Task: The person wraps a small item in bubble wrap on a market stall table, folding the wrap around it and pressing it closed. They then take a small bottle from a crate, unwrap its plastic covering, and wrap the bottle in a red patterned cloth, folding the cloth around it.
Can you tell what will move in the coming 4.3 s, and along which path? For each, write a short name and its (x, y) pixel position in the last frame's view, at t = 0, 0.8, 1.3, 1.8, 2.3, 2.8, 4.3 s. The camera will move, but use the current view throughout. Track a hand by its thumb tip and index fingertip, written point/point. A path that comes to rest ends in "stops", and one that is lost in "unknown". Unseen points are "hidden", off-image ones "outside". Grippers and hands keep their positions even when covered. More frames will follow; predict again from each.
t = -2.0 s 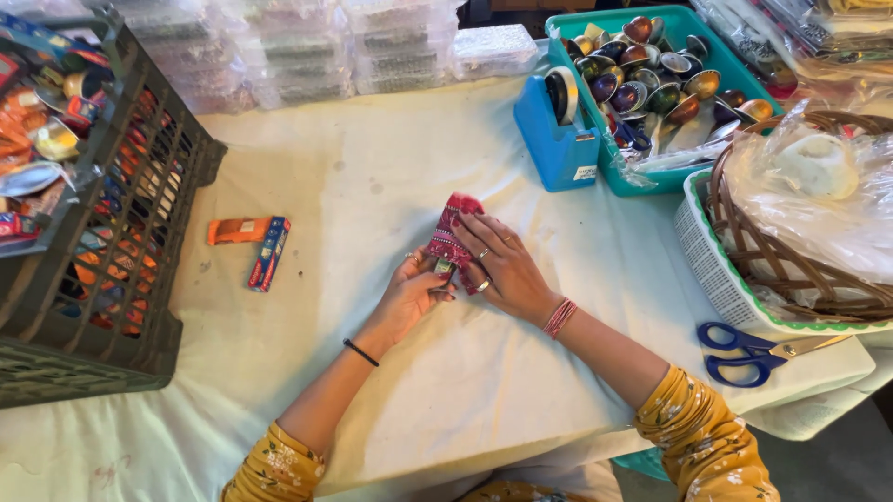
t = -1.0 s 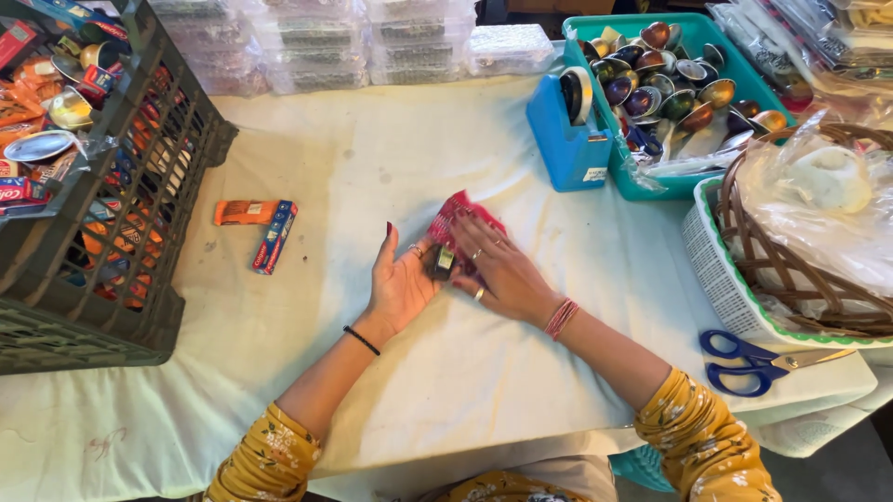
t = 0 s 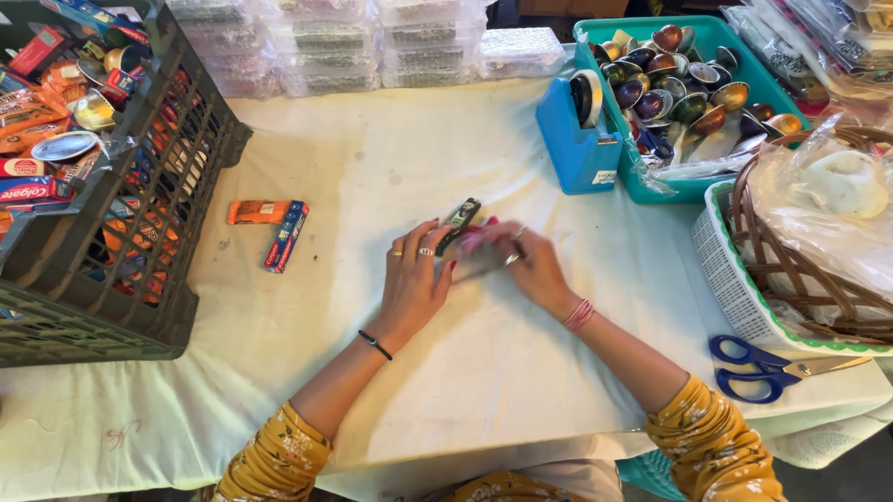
red patterned cloth: (483, 238) (485, 266) (476, 264) (500, 213) (462, 244) (457, 272) (440, 242)
small dark green bottle: (458, 222) (459, 221) (459, 221) (471, 239) hidden hidden (428, 225)
left hand: (452, 262)/(443, 225) (437, 258)/(449, 256) (460, 268)/(457, 255) (456, 267)/(447, 247) (444, 254)/(436, 253) (441, 256)/(432, 255) (425, 186)/(417, 197)
right hand: (501, 241)/(489, 234) (516, 237)/(496, 247) (492, 258)/(489, 239) (515, 220)/(513, 205) (470, 273)/(460, 233) (468, 278)/(457, 249) (443, 234)/(429, 234)

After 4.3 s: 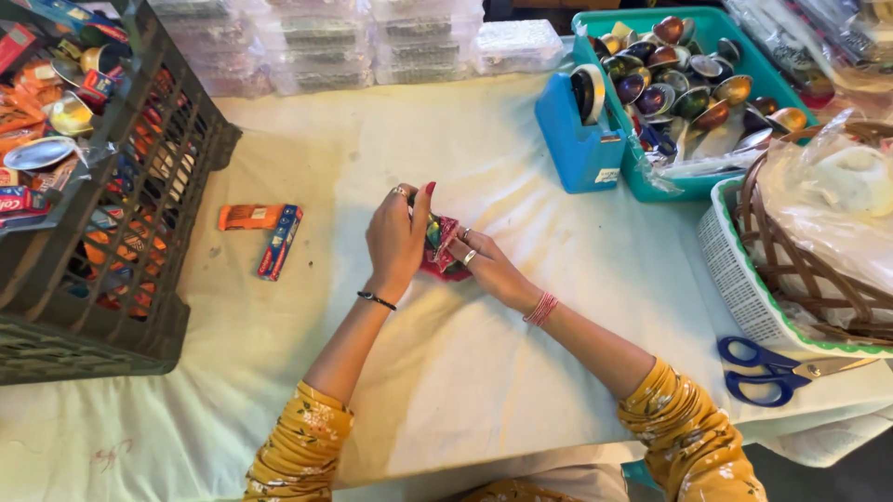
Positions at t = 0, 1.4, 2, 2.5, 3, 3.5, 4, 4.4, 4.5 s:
red patterned cloth: (446, 248) (459, 254) (467, 245) (467, 249) (471, 252) (449, 257) (458, 255) (463, 249) (452, 257)
small dark green bottle: (434, 231) (444, 220) (446, 218) (442, 219) (445, 218) (424, 225) (430, 220) (446, 221) (430, 218)
left hand: (431, 191)/(422, 203) (447, 229)/(456, 213) (447, 227)/(444, 199) (450, 230)/(452, 201) (450, 232)/(453, 205) (433, 221)/(437, 214) (430, 220)/(429, 199) (442, 228)/(444, 201) (429, 222)/(430, 196)
right hand: (450, 241)/(435, 241) (464, 241)/(449, 237) (478, 230)/(467, 248) (467, 233)/(454, 238) (477, 235)/(460, 243) (454, 249)/(445, 242) (465, 235)/(454, 245) (472, 227)/(454, 242) (458, 238)/(446, 242)

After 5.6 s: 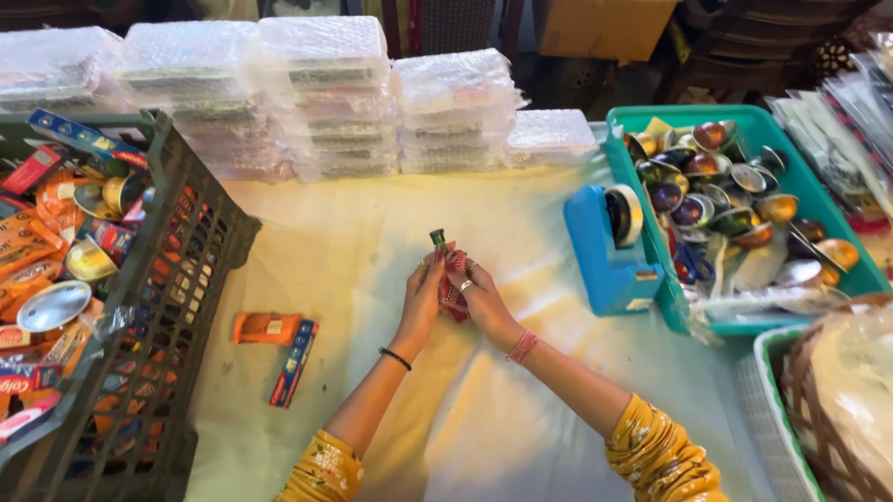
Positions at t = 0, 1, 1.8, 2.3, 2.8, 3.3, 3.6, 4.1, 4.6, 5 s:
red patterned cloth: (455, 283) (469, 298) (467, 301) (461, 308) (465, 303) (486, 283) (476, 284) (449, 290) (451, 274) (463, 257)
small dark green bottle: (442, 251) (458, 279) (454, 274) (434, 273) (438, 267) (476, 281) (471, 282) (467, 247) (467, 244) (447, 276)
left hand: (439, 262)/(452, 249) (452, 288)/(466, 285) (448, 284)/(462, 278) (427, 273)/(444, 264) (438, 275)/(454, 272) (477, 303)/(465, 298) (458, 302)/(457, 281) (452, 291)/(453, 266) (435, 269)/(455, 270) (428, 268)/(451, 279)
right hand: (454, 274)/(446, 266) (472, 279)/(453, 299) (471, 278)/(456, 302) (469, 281)/(451, 306) (472, 275)/(453, 278) (501, 253)/(462, 265) (493, 256)/(464, 269) (459, 292)/(455, 255) (463, 295)/(441, 265) (470, 285)/(449, 256)

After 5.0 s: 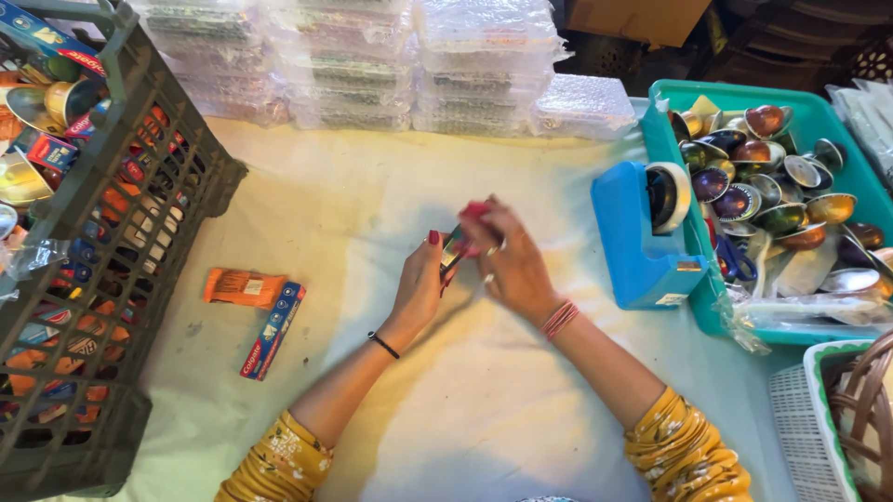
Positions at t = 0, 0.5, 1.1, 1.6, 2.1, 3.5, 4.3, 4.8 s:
red patterned cloth: (474, 226) (472, 207) (472, 204) (451, 224) (463, 220) (458, 220) (479, 214) (451, 232)
small dark green bottle: (453, 247) (447, 247) (446, 242) (463, 203) hidden (453, 224) (451, 243) (468, 212)
left hand: (432, 235)/(458, 251) (428, 231)/(448, 261) (415, 231)/(447, 253) (418, 228)/(448, 235) (438, 234)/(446, 270) (413, 224)/(442, 239) (425, 229)/(453, 241) (424, 231)/(451, 233)
right hand: (479, 260)/(458, 223) (472, 278)/(453, 224) (469, 277)/(449, 225) (459, 281)/(444, 243) (474, 265)/(455, 231) (449, 283)/(448, 227) (471, 252)/(462, 216) (452, 287)/(448, 243)

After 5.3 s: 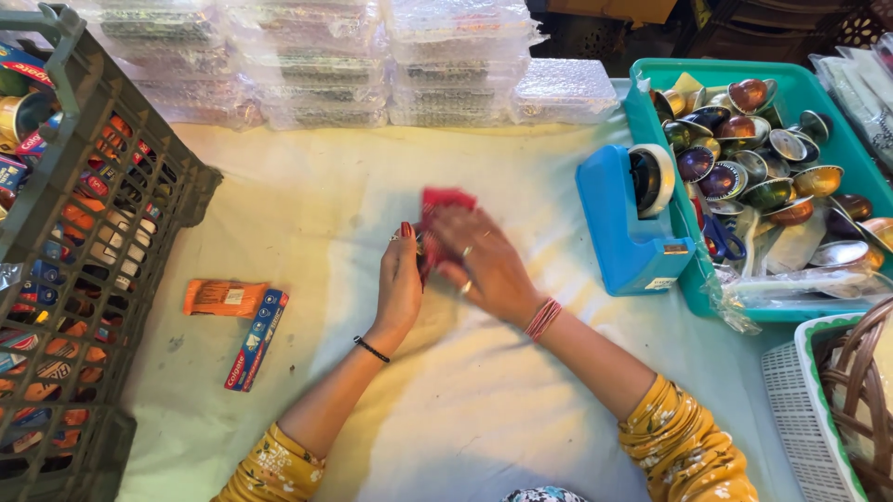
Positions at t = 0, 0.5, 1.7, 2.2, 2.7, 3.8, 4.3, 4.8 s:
red patterned cloth: (445, 213) (445, 215) (421, 225) (460, 204) (434, 229) (454, 209) (433, 216) (441, 220)
small dark green bottle: (421, 248) (425, 243) (420, 208) (450, 241) (435, 204) (439, 243) (440, 194) (454, 195)
left hand: (407, 234)/(422, 246) (418, 239)/(431, 223) (415, 242)/(416, 219) (444, 254)/(439, 229) (429, 245)/(423, 212) (449, 262)/(447, 225) (432, 245)/(437, 220) (428, 248)/(441, 237)
right hand: (438, 274)/(433, 226) (448, 264)/(437, 223) (434, 283)/(435, 226) (452, 258)/(461, 197) (446, 271)/(450, 205) (455, 257)/(463, 197) (446, 269)/(447, 207) (443, 273)/(448, 201)

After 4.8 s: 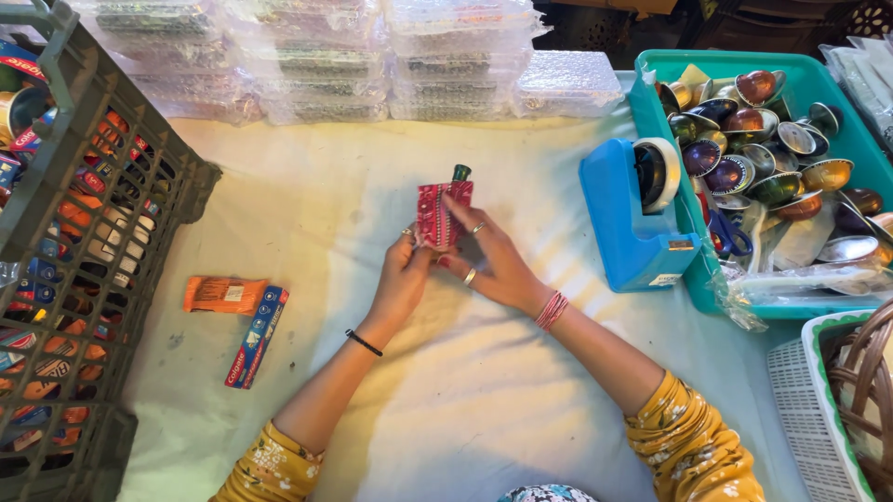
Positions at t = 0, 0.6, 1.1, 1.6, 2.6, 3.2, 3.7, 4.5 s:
red patterned cloth: (441, 213) (458, 198) (453, 206) (450, 221) (469, 230) (473, 233) (475, 221) (473, 214)
small dark green bottle: (455, 188) (447, 235) (445, 233) (452, 200) (433, 226) (460, 259) (472, 263) (478, 261)
left hand: (428, 242)/(441, 231) (431, 245)/(441, 214) (430, 243)/(440, 212) (452, 252)/(439, 211) (438, 243)/(417, 239) (462, 267)/(450, 250) (479, 280)/(469, 241) (488, 291)/(474, 233)
right hand: (443, 266)/(449, 194) (450, 254)/(458, 187) (453, 252)/(453, 194) (469, 235)/(458, 192) (480, 222)/(472, 204) (483, 218)/(463, 219) (497, 210)/(477, 214) (491, 209)/(475, 218)

